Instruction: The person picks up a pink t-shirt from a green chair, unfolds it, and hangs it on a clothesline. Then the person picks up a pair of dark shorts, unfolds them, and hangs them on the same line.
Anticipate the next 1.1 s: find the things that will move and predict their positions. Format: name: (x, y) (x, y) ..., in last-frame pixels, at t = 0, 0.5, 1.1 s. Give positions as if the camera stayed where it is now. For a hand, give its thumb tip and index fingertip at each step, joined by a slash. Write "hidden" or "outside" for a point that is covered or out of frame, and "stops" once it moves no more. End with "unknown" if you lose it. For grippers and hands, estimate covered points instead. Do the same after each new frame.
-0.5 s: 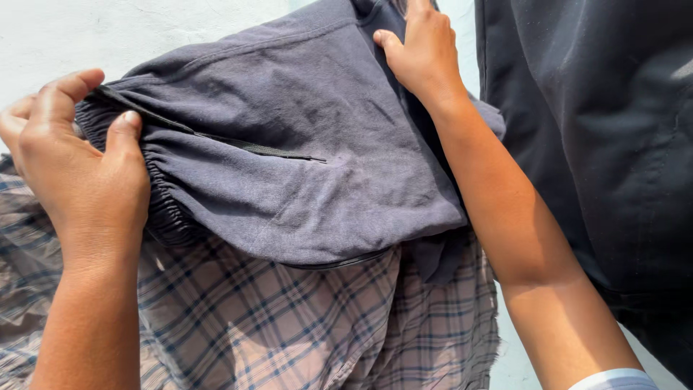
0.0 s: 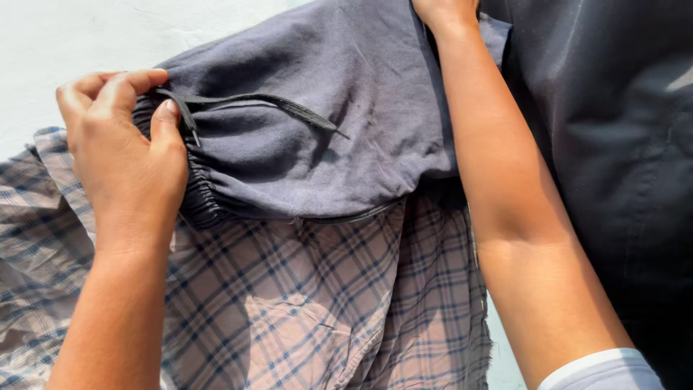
dark gray drawstring shorts: (314, 114) (316, 80) (387, 225)
left hand: (169, 112)/(162, 87) (201, 110)/(172, 47) outside/(255, 381)

